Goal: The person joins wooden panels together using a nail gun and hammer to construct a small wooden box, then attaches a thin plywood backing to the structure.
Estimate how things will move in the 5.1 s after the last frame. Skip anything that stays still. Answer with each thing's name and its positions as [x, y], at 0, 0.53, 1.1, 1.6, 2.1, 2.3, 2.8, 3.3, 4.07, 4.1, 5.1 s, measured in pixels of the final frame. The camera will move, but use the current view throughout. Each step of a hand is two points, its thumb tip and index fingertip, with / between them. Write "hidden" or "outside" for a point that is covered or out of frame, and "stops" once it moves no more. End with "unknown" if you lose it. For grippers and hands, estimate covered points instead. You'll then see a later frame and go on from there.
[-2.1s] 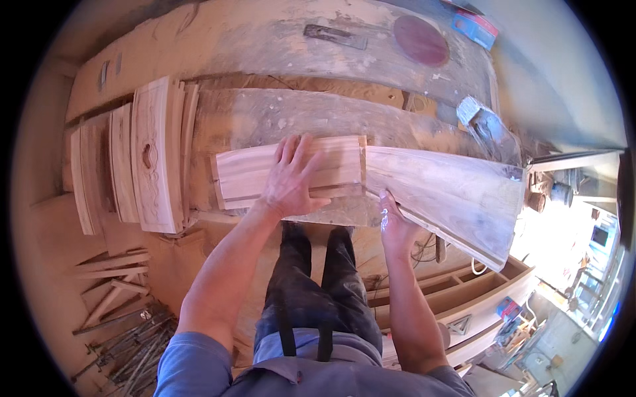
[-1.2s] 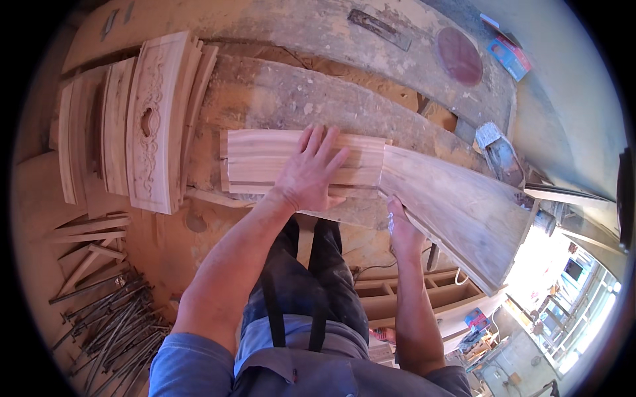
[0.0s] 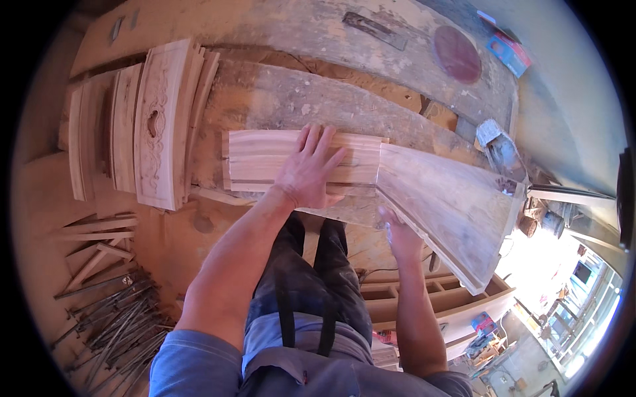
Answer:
grooved wooden end panel: [303, 162] [317, 161] [318, 160] [315, 161] [311, 160] [314, 154] [320, 143] [311, 148] [312, 153] [312, 154] [320, 179]
grooved wooden side panel: [447, 206] [435, 207] [435, 207] [435, 207] [435, 207] [435, 207] [435, 207] [435, 207] [435, 207] [435, 207] [252, 83]
red pneumatic nail gun: hidden [475, 209] [471, 204] [458, 274] [412, 223] [407, 220] [409, 218] [416, 215] [417, 209] [419, 211] [479, 211]
left hand: [337, 194]/[343, 148] [325, 193]/[335, 148] [324, 185]/[334, 147] [325, 185]/[330, 148] [319, 187]/[328, 147] [330, 175]/[331, 142] [325, 164]/[328, 137] [319, 164]/[330, 143] [319, 178]/[329, 147] [321, 183]/[331, 148] [330, 146]/[290, 146]
right hand: [388, 207]/[395, 199] [431, 236]/[446, 222] [467, 221]/[472, 216] [448, 282]/[449, 282] [410, 235]/[406, 229] [404, 235]/[400, 223] [404, 232]/[401, 225] [410, 230]/[408, 222] [413, 224]/[410, 215] [415, 226]/[411, 216] [446, 218]/[460, 202]

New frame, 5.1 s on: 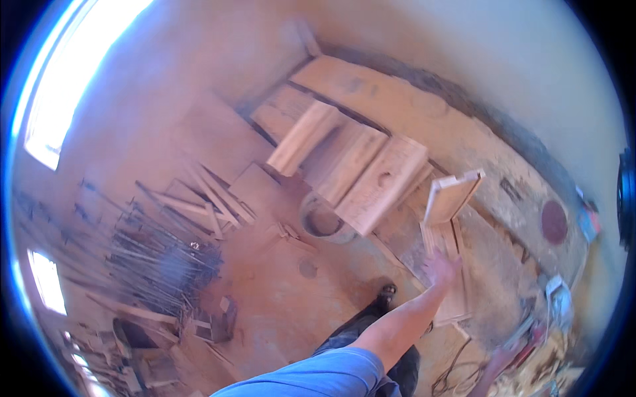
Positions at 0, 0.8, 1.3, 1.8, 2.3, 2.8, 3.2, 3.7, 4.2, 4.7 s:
grooved wooden end panel: [446, 273] [458, 264] [458, 264] [458, 264] [458, 264] [458, 264] [455, 264] stops
grooved wooden side panel: [452, 197] [439, 199] [439, 199] [439, 199] [439, 199] [439, 199] [432, 195] [428, 193] [416, 205] [420, 207]
grooved wooden side panel: [303, 137] [288, 136] [267, 122] [424, 238] [485, 350] [501, 345] [512, 342] [513, 349] [525, 336] [521, 313]
left hand: [457, 258]/[432, 248] [291, 173]/[283, 153] [257, 157]/[280, 148] [348, 286]/[369, 254] [417, 370]/[443, 337] [489, 352]/[474, 375] [452, 302]/[475, 297] [444, 291]/[467, 288] [444, 287]/[472, 269] [446, 291]/[470, 270]
right hand: [500, 346]/[516, 337] [409, 340]/[420, 330] [376, 278]/[383, 263] [345, 278]/[358, 271] [446, 371]/[456, 359] [478, 359]/[482, 350] [487, 340]/[495, 346] [477, 332]/[482, 334] [479, 318]/[484, 319] [477, 308]/[482, 309]

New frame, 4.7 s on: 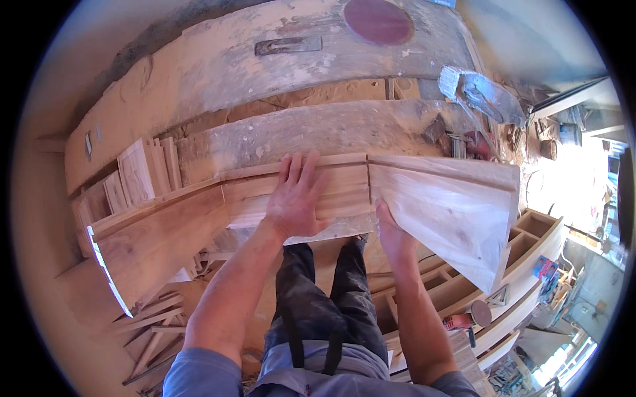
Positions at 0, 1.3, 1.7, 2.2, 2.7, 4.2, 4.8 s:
grooved wooden end panel: [296, 192] [294, 188] [300, 191] [291, 190] [272, 174] [271, 173] [280, 181]
grooved wooden side panel: [445, 210] [430, 202] [433, 218] [427, 215] stops
red pneumatic nail gun: [472, 145] [472, 145] [472, 145] [467, 166] [432, 213] [408, 217] [441, 198]
left hand: [326, 218]/[325, 174] [326, 222]/[328, 176] [323, 221]/[323, 177] [311, 216]/[317, 172] [298, 228]/[307, 178] [302, 225]/[307, 176] [311, 217]/[311, 170]
right hand: [380, 203]/[387, 197] [374, 213]/[384, 200] [368, 213]/[377, 208] [476, 182]/[483, 173] [436, 231]/[437, 217] [409, 236]/[411, 238] [443, 214]/[443, 216]

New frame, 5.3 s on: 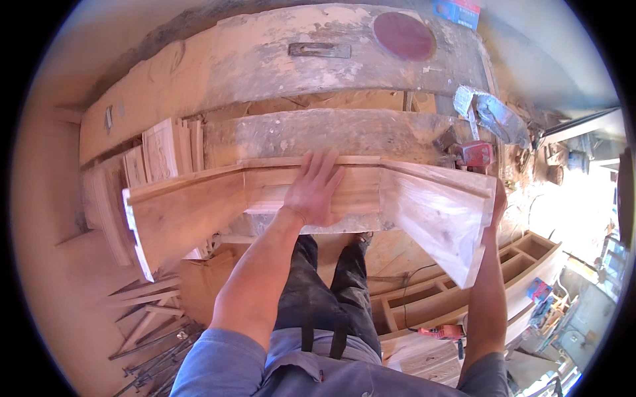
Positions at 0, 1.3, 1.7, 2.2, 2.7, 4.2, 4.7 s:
grooved wooden side panel: [187, 213] [205, 195] stops
grooved wooden side panel: [437, 213] [423, 193] stops
red pneumatic nail gun: [474, 157] [474, 187] stops
thin pale plywood sheet: hidden [350, 367] [350, 367] [362, 365] [365, 391] [443, 396] [600, 290]
left hand: [340, 213]/[343, 170] [253, 221]/[256, 198] [248, 284]/[255, 262] [303, 316]/[315, 296] [311, 327]/[322, 313] [360, 388]/[359, 327] [284, 387]/[302, 383]
right hand: [479, 189]/[484, 180] [319, 345]/[322, 340] [312, 349]/[308, 344] [329, 336]/[326, 326] [340, 362]/[342, 359] outside outside/[518, 386]

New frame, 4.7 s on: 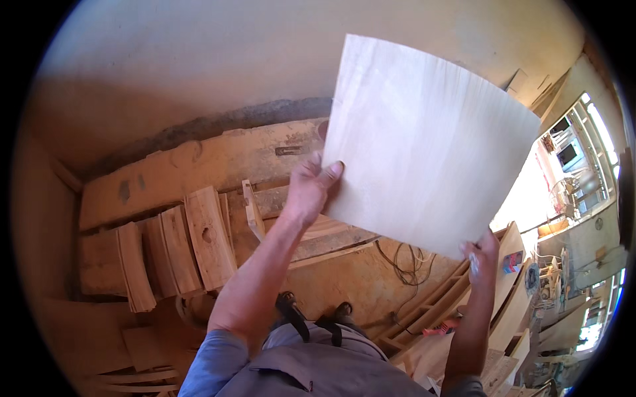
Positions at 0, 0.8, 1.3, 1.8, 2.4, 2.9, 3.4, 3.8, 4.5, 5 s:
thin pale plywood sheet: [422, 149] [324, 102] [317, 105] [311, 128] [308, 144] [311, 150] [313, 147] [316, 149] stops
left hand: [341, 163]/[344, 165] [247, 159]/[248, 157] [245, 162]/[244, 159] [238, 180]/[240, 174] [242, 191]/[242, 183] [243, 187]/[243, 184] [245, 178]/[247, 176] [247, 179]/[249, 181] [248, 183]/[248, 182] [253, 181]/[254, 180]
right hand: [465, 242]/[468, 224] [381, 149]/[379, 140] [375, 154]/[373, 144] [369, 160]/[366, 154] [370, 167]/[367, 161] [372, 166]/[368, 160] [400, 106]/[389, 106] [395, 118]/[390, 118] [393, 122]/[389, 124] [392, 114]/[389, 112]

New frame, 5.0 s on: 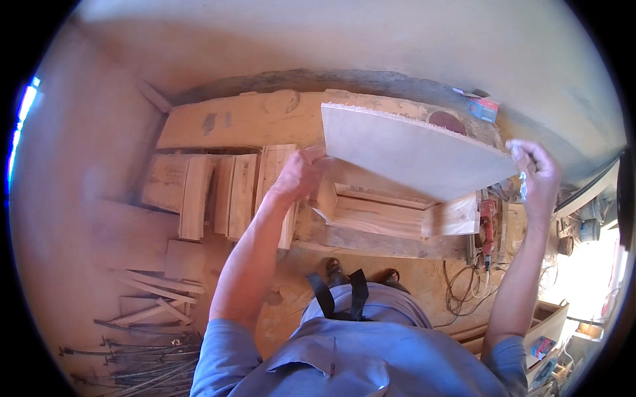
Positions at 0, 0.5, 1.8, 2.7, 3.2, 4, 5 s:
thin pale plywood sheet: [412, 154] [406, 169] [385, 177] [383, 178] [394, 181] [387, 170] [380, 159]
left hand: [329, 161]/[332, 159] [320, 157]/[306, 132] [335, 140]/[303, 134] [319, 149]/[314, 141] [337, 156]/[323, 142] [329, 147]/[308, 139] [321, 141]/[301, 135]
right hand: [512, 145]/[509, 139] [354, 151]/[359, 144] [430, 131]/[442, 147] [443, 129]/[449, 143] [379, 229]/[376, 232] [353, 207]/[351, 203] [366, 209]/[358, 205]

